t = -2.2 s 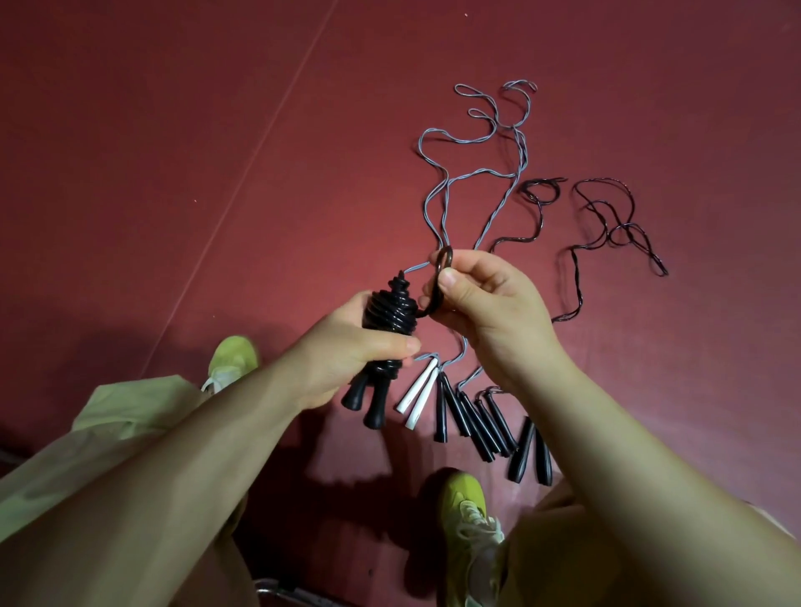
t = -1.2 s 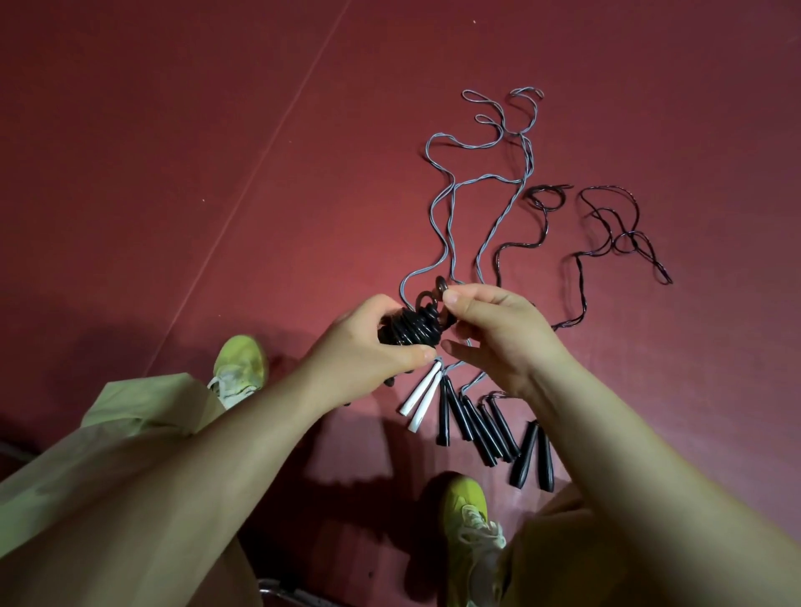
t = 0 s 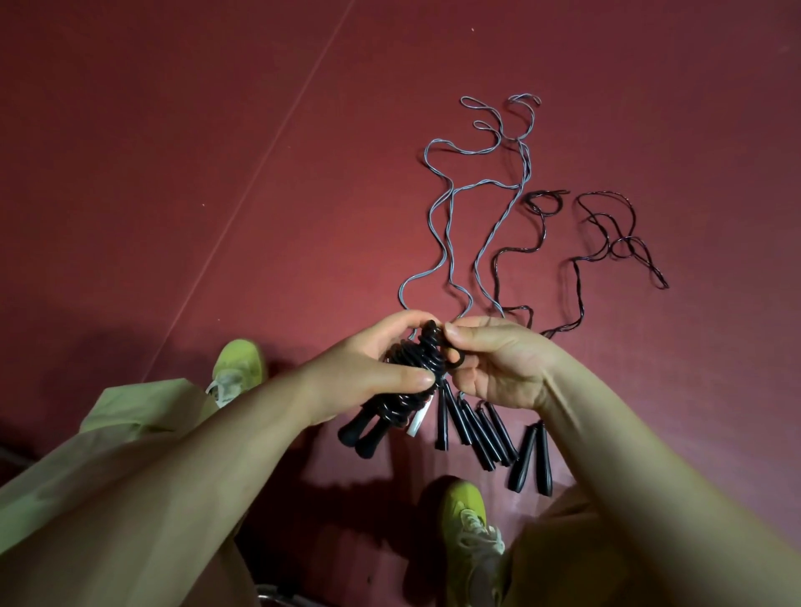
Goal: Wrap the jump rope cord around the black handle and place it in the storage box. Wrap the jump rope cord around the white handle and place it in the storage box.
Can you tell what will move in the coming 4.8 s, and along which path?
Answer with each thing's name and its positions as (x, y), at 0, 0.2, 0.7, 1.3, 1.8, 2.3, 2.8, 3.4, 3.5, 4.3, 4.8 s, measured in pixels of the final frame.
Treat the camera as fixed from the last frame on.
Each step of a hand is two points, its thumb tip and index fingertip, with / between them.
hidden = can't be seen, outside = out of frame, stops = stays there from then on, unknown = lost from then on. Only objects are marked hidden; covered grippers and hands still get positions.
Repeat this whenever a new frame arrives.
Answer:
black jump rope with black handles: (403, 379) (406, 361) (406, 377) (396, 359) (400, 363) (438, 367) outside (685, 604) (663, 594) hidden hidden
left hand: (433, 388)/(448, 329) (439, 361)/(443, 300) (431, 371)/(451, 315) (414, 333)/(429, 300) (428, 346)/(440, 305) (465, 350)/(470, 330) outside (748, 604)/(703, 556) (732, 606)/(687, 558) (612, 378)/(572, 353) (409, 383)/(399, 387)
right hand: (440, 332)/(439, 337) (445, 316)/(446, 323) (444, 323)/(446, 331) (440, 305)/(449, 305) (431, 316)/(433, 321) (521, 291)/(481, 315) outside (714, 597)/(680, 599) (691, 587)/(666, 592) (643, 386)/(635, 390) (452, 359)/(451, 361)

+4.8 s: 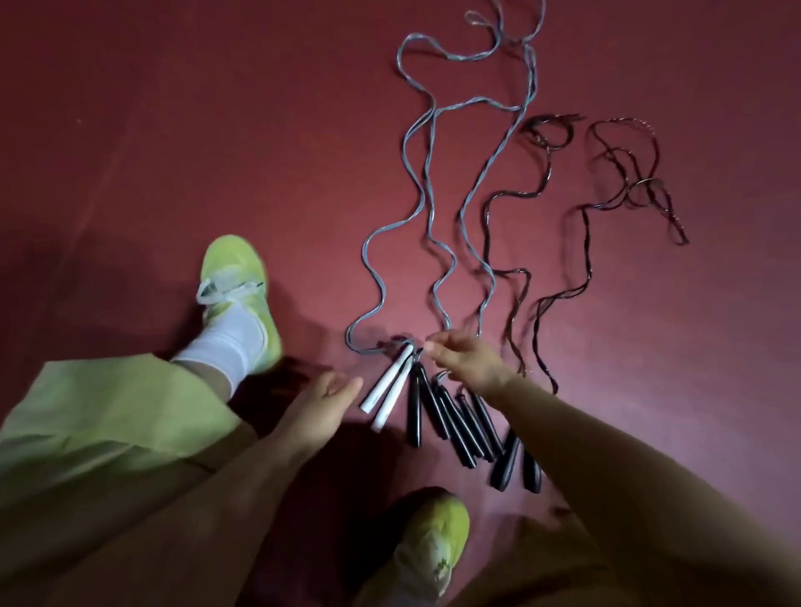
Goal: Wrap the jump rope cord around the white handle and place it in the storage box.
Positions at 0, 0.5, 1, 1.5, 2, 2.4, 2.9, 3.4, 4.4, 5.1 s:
grey jump rope with white handles: (390, 386) (389, 401) (374, 406) outside hidden hidden hidden hidden hidden hidden
left hand: (368, 383)/(355, 384) (373, 379)/(376, 382) (363, 333)/(369, 357) outside unknown
right hand: (426, 349)/(425, 350) (394, 370)/(398, 362) (412, 319)/(409, 349) (590, 390)/(535, 454) unknown

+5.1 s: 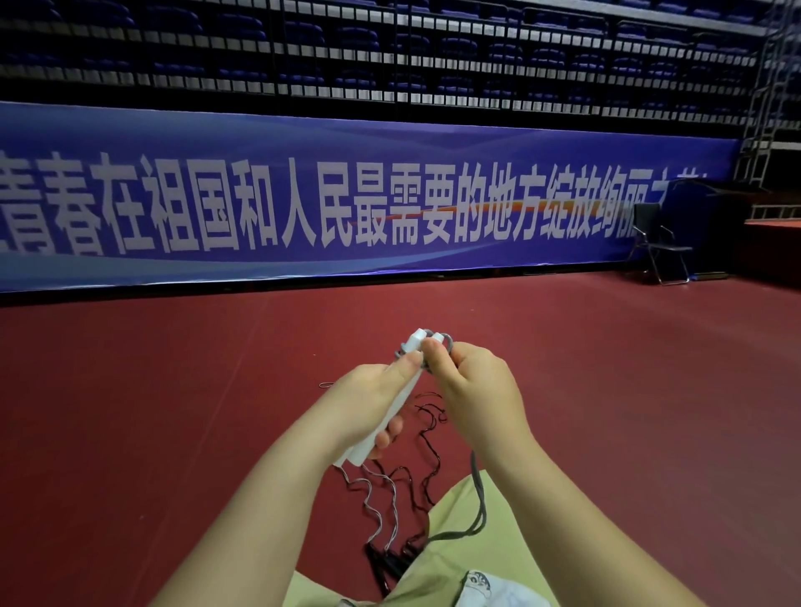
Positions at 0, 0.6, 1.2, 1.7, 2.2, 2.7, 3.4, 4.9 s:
grey jump rope with white handles: (392, 399) (378, 396) (454, 433) (393, 404) (395, 382) (412, 380) (413, 397) (413, 404)
left hand: (421, 343)/(421, 389) (400, 372)/(377, 412) (476, 437)/(429, 468) (421, 359)/(417, 411) (417, 373)/(379, 405) (424, 390)/(389, 379) (411, 356)/(462, 419) (414, 376)/(443, 452)
right hand: (427, 334)/(448, 385) (445, 395)/(435, 385) (428, 388)/(449, 385) (426, 352)/(423, 383) (420, 350)/(437, 403) (416, 346)/(432, 407) (433, 331)/(428, 353) (430, 336)/(415, 391)

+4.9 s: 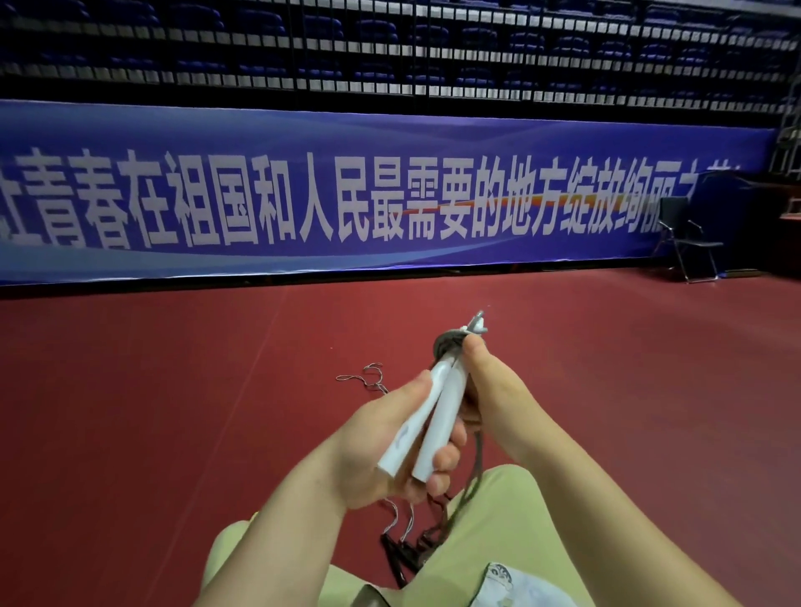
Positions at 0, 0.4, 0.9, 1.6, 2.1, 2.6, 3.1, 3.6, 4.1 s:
grey jump rope with white handles: (439, 394) (433, 382) (463, 392) (455, 383) (448, 399) (482, 382) (462, 386) (446, 389) (465, 385)
left hand: (441, 366)/(471, 443) (434, 379)/(409, 428) (477, 440)/(458, 435) (431, 364)/(463, 440) (448, 410)/(411, 433) (429, 358)/(511, 437) (446, 366)/(469, 434) (443, 391)/(412, 426) (443, 359)/(458, 424)
right hand: (457, 328)/(441, 382) (444, 344)/(458, 398) (464, 357)/(459, 377) (478, 329)/(457, 385) (458, 354)/(474, 414) (490, 343)/(473, 348) (473, 329)/(460, 375) (463, 358)/(455, 382) (477, 339)/(460, 370)

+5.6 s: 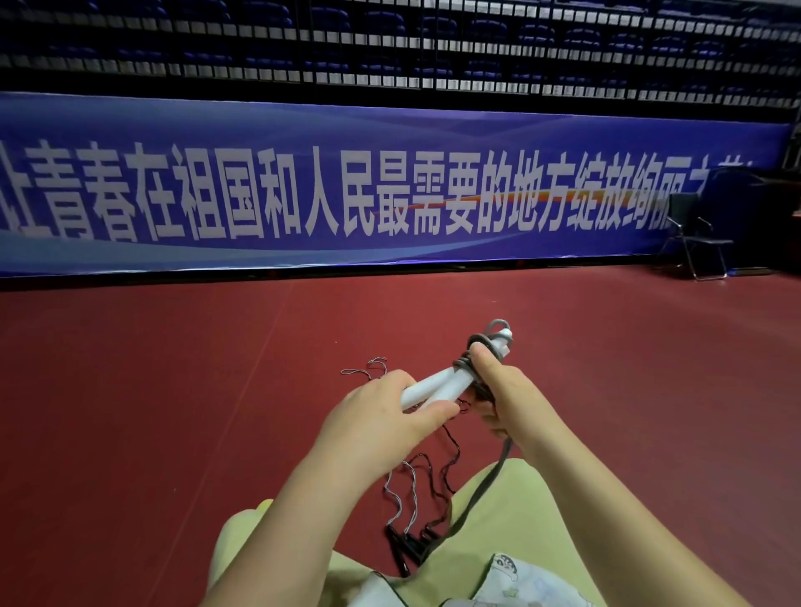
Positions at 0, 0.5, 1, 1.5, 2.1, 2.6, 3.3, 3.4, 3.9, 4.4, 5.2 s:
grey jump rope with white handles: (453, 379) (480, 386) (448, 385) (448, 388) (447, 384) (478, 378) (456, 378) (457, 377) (444, 369) (457, 383) (447, 395)
left hand: (450, 397)/(415, 404) (433, 374)/(487, 432) (430, 374)/(456, 444) (434, 380)/(443, 439) (451, 417)/(412, 411) (434, 372)/(492, 437) (445, 381)/(452, 443) (448, 382)/(450, 441) (439, 379)/(399, 421) (451, 417)/(408, 421) unknown
right hand: (464, 350)/(479, 400) (478, 357)/(472, 358) (461, 351)/(468, 395) (461, 360)/(479, 402) (451, 354)/(453, 392) (483, 352)/(464, 343) (476, 351)/(456, 383) (475, 351)/(462, 386) (473, 355)/(464, 390) (458, 353)/(470, 383) (452, 357)/(460, 403)

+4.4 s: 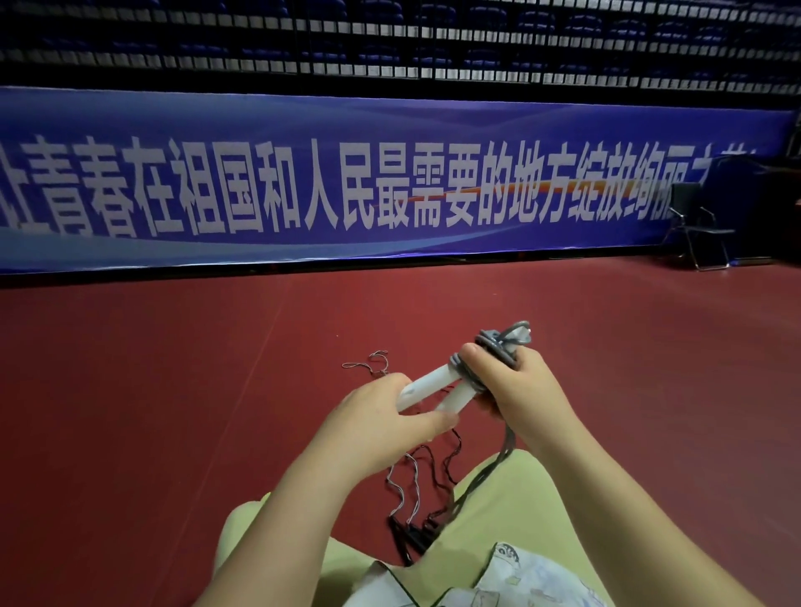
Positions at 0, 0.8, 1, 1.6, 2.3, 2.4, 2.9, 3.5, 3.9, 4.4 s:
grey jump rope with white handles: (458, 374) (449, 386) (449, 380) (494, 379) (469, 373) (462, 372) (447, 377) (446, 387) (446, 386) (479, 381)
right hand: (459, 344)/(471, 373) (452, 348)/(462, 394) (455, 350)/(452, 392) (481, 353)/(476, 355) (481, 349)/(463, 385) (465, 343)/(475, 395) (457, 351)/(479, 398) (448, 367)/(462, 417) (448, 363)/(452, 409) (493, 380)/(462, 377)

